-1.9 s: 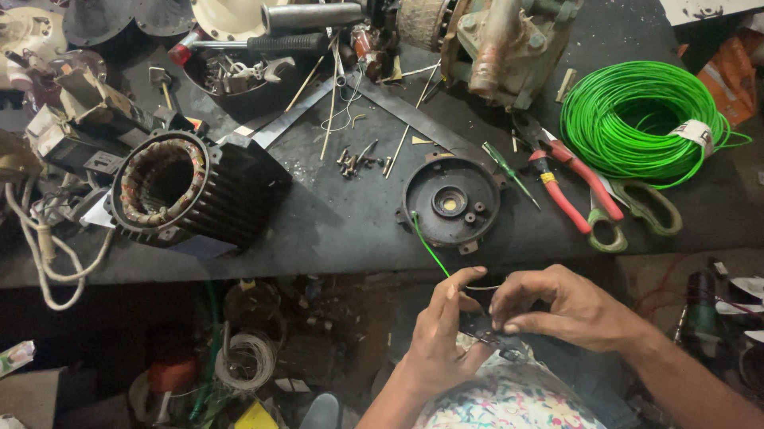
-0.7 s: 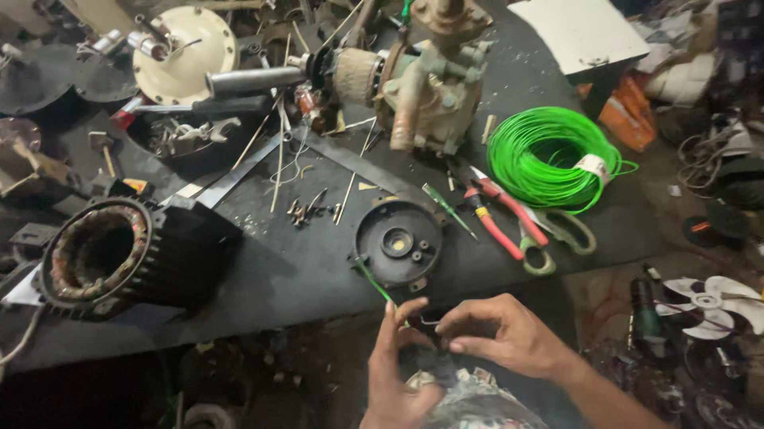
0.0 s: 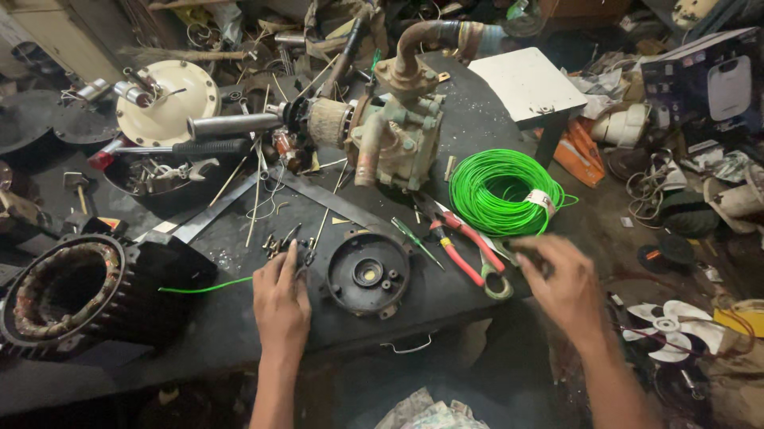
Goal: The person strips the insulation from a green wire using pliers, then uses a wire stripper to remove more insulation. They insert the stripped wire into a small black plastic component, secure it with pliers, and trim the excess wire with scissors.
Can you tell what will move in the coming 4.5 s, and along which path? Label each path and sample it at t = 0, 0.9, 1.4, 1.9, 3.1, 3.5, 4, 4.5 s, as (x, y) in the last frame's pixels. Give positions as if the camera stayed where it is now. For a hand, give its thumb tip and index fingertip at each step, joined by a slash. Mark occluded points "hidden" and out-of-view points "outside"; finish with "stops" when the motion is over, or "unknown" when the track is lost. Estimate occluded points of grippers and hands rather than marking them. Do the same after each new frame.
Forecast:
left hand: (300, 277)/(292, 242) (301, 275)/(288, 249) (293, 277)/(281, 253) (291, 273)/(279, 247) (495, 198)/(527, 159) (487, 196)/(497, 145) (474, 218)/(483, 211) (432, 230)/(451, 224)
right hand: (521, 260)/(520, 244) (498, 167)/(496, 163) (525, 161)/(528, 151) (538, 174)/(539, 167) (534, 181)/(540, 174) (518, 211)/(513, 192) (482, 249)/(482, 231) (502, 281)/(504, 242)

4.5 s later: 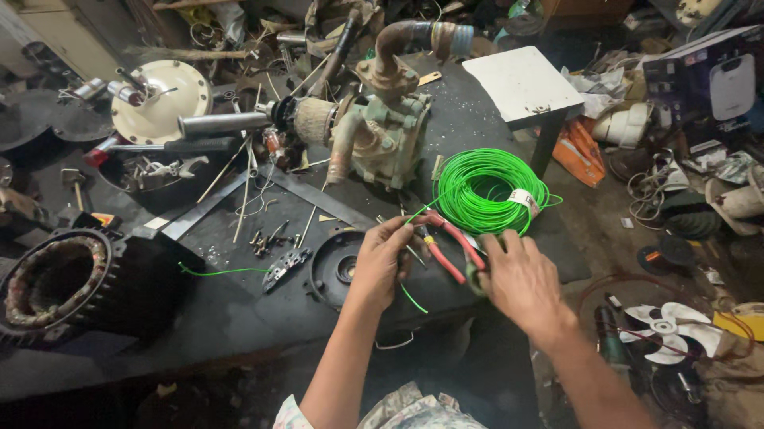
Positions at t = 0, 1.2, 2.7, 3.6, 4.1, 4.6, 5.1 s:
green-handled scissors: (480, 268) (481, 261) (489, 250) (496, 237) (502, 236) (509, 246) (511, 255)
short piece of green wire: (399, 274) (403, 277) (442, 283) (438, 286) (439, 286) (434, 287) (437, 292)
left hand: (410, 226)/(430, 220) (412, 239)/(428, 241) (447, 225)/(460, 226) (452, 226)/(460, 230) (453, 227)/(464, 234) (453, 229)/(466, 234) (459, 233)/(474, 235)
right hand: (482, 278)/(484, 239) (487, 290)/(471, 266) (499, 290)/(500, 240) (511, 273)/(502, 229) (518, 269)/(508, 228) (515, 273)/(503, 234) (516, 277)/(500, 249)

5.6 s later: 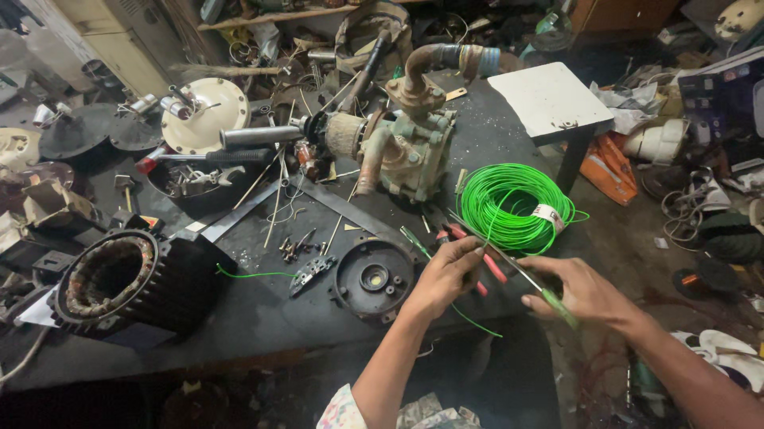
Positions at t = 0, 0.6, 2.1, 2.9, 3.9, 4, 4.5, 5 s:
green-handled scissors: (524, 273) (521, 277) (520, 271) (519, 272) (515, 302) (515, 305) (536, 311) (501, 350)
short piece of green wire: (455, 306) (455, 308) (463, 298) (464, 303) (460, 297) (459, 296) (452, 301) (454, 346)
left hand: (481, 249)/(494, 254) (481, 252)/(494, 257) (483, 261)/(500, 266) (482, 264)/(497, 271) (468, 259)/(473, 277) (469, 260)/(473, 277) (454, 260)/(470, 266) (455, 324)/(469, 332)
right hand: (526, 303)/(516, 264) (523, 310)/(514, 271) (530, 298)/(514, 259) (533, 299)/(516, 261) (520, 328)/(506, 309) (522, 331)/(508, 312) (517, 349)/(517, 305) (492, 399)/(502, 337)

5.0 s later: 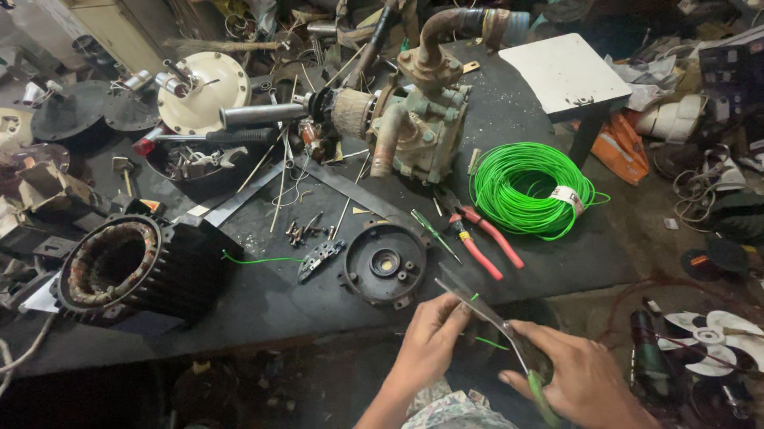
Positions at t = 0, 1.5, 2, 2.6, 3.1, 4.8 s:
green-handled scissors: (511, 331) (484, 344) (486, 337) (494, 351) (496, 378) (511, 184)
short piece of green wire: (466, 328) (446, 339) (437, 335) (442, 335) (443, 358) hidden
left hand: (467, 306)/(481, 314) (447, 332)/(458, 339) (438, 327)/(444, 336) (441, 342)/(458, 349) (437, 350)/(457, 360) (422, 388)/(411, 378)
right hand: (501, 380)/(512, 318) (488, 388)/(484, 326) (508, 372)/(495, 324) (504, 397)/(497, 343) (543, 398)/(489, 405) (403, 311)/(385, 296)

